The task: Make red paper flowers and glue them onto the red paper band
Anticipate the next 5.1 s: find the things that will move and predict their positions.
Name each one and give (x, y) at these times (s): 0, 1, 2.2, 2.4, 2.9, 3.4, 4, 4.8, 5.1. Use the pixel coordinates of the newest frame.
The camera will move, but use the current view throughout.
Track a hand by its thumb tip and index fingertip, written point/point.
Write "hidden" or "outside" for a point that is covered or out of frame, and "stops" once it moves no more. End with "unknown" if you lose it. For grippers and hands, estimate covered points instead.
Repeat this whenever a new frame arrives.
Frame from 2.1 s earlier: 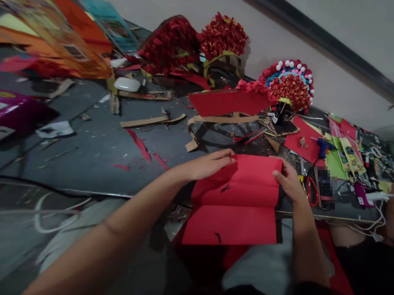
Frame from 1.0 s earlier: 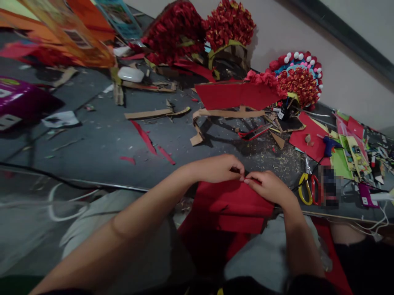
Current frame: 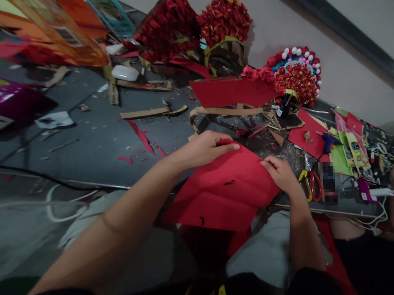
red paper sheet: (225, 188) (232, 167) (245, 155) (248, 150) (249, 155) (248, 161) (264, 152) (273, 161) (274, 162)
left hand: (239, 147)/(229, 156) (221, 121)/(220, 127) (218, 113)/(214, 124) (228, 123)/(220, 135) (222, 124)/(212, 144) (212, 119)/(207, 140) (235, 130)/(236, 135) (243, 149)/(242, 158) (250, 150)/(251, 151)
right hand: (261, 162)/(261, 169) (295, 167)/(280, 146) (283, 150)/(279, 151) (287, 147)/(282, 149) (287, 144)/(280, 149) (297, 144)/(289, 149) (310, 145)/(301, 144) (302, 145)/(296, 146) (305, 146)/(299, 149)

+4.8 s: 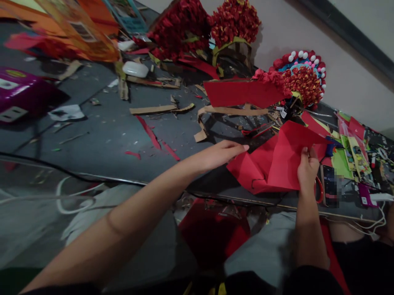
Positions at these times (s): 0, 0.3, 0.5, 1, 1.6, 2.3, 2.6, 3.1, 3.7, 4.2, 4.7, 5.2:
red paper sheet: (277, 162) (278, 162) (275, 167) (305, 160) (293, 169) (249, 186) (253, 202) (249, 203) (257, 203) (277, 196) (263, 200) (258, 173)
creased red paper strip: hidden hidden hidden (248, 140) (260, 136) (261, 127) (248, 135) stops
left hand: (248, 149)/(247, 157) (256, 150)/(256, 152) (250, 143)/(250, 137) (237, 130)/(235, 125) (247, 146)/(246, 131) (246, 143)/(249, 136) (257, 169)/(263, 165) (260, 179)/(254, 185) (260, 172)/(258, 179) (240, 143)/(237, 146) (254, 159)/(253, 160) (253, 150)/(245, 150)
right hand: (305, 147)/(300, 148) (309, 148)/(302, 152) (315, 149)/(308, 153) (334, 151)/(325, 149) (304, 151)/(298, 154) (260, 172)/(252, 175) (257, 177)/(254, 184) (256, 182)/(254, 188) (258, 174)/(260, 183) (281, 163)/(280, 170) (260, 170)/(259, 175) (263, 167)/(264, 172)

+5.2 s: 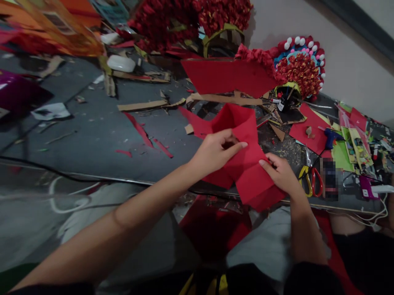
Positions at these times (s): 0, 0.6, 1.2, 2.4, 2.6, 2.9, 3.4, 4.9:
red paper sheet: (254, 168) (243, 197) (247, 194) (258, 188) (246, 189) (249, 167) (235, 194) (226, 177)
creased red paper strip: (228, 117) (228, 117) (228, 117) (228, 117) (228, 117) (228, 117) (228, 117) (234, 130)
left hand: (247, 145)/(240, 144) (252, 172)/(250, 176) (253, 167)/(252, 171) (238, 152)/(234, 152) (254, 170)/(244, 170) (248, 152)/(238, 155) (245, 174)/(245, 179) (248, 151)/(245, 147)
right hand: (259, 162)/(260, 167) (249, 177)/(249, 180) (255, 171)/(253, 177) (265, 162)/(263, 166) (256, 162)/(251, 162) (261, 163)/(259, 166) (245, 180)/(245, 187) (241, 169)/(240, 171)

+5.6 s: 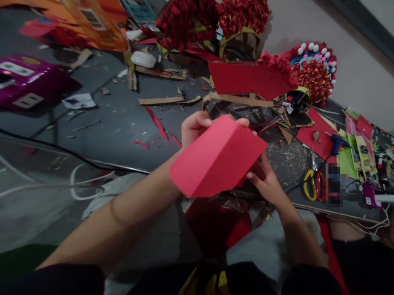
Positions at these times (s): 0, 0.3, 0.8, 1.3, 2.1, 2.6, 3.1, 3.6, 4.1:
red paper sheet: (231, 175) (227, 175) (221, 175) stops
creased red paper strip: (220, 156) (228, 174) (274, 149) (284, 199) (263, 192) (281, 183) (273, 181) (268, 180) (257, 189)
left hand: (219, 112)/(248, 127) (244, 141)/(243, 151) (252, 135)/(248, 137) (263, 171)/(270, 160) (258, 165)/(257, 173) (248, 133)/(246, 141) (264, 158)/(262, 156) (258, 151)/(262, 145) (260, 170)/(259, 175)
right hand: (246, 173)/(257, 145) (249, 187)/(256, 156) (294, 167)/(291, 162) (283, 182)/(276, 181) (258, 169)/(261, 177) (283, 153)/(283, 161) (271, 151)/(270, 157) (266, 160)/(265, 168) (259, 174)/(261, 183)

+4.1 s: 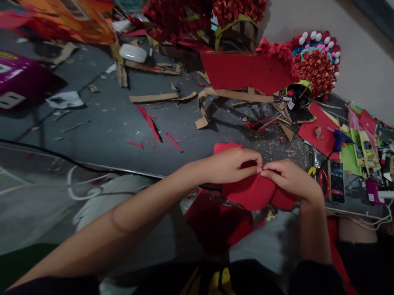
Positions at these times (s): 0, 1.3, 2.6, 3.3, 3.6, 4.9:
creased red paper strip: (259, 190) (264, 169) hidden hidden hidden hidden
small red paper piece: hidden hidden (281, 159) (257, 154) (257, 147) (272, 161)
left hand: (261, 169)/(260, 174) (255, 146)/(256, 139) (228, 115)/(227, 123) (249, 156)/(263, 147) (254, 152)/(259, 147) (255, 166)/(266, 164)
right hand: (260, 173)/(262, 182) (271, 158)/(274, 166) (294, 139)/(290, 146) (266, 137)/(260, 137) (256, 148)/(254, 143) (298, 142)/(279, 165)

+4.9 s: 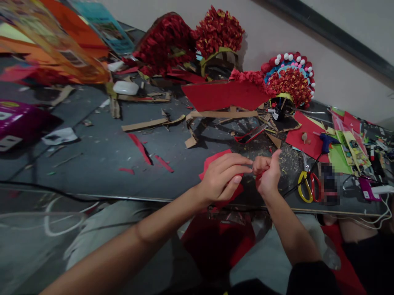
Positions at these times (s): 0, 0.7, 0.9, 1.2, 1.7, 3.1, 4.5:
small red paper piece: (259, 170) (254, 173) (250, 171) (241, 156) (256, 157) (250, 164) (260, 168)
left hand: (239, 177)/(251, 174) (252, 177)/(258, 167) (248, 170)/(255, 166) (239, 153)/(242, 151) (249, 171)/(255, 170) (241, 169)/(249, 168) (265, 173)/(265, 165)
right hand: (279, 149)/(266, 173) (261, 147)/(249, 150) (257, 148)/(245, 151) (247, 150)/(240, 148) (263, 143)/(250, 157) (255, 141)/(242, 158) (271, 158)/(259, 147)

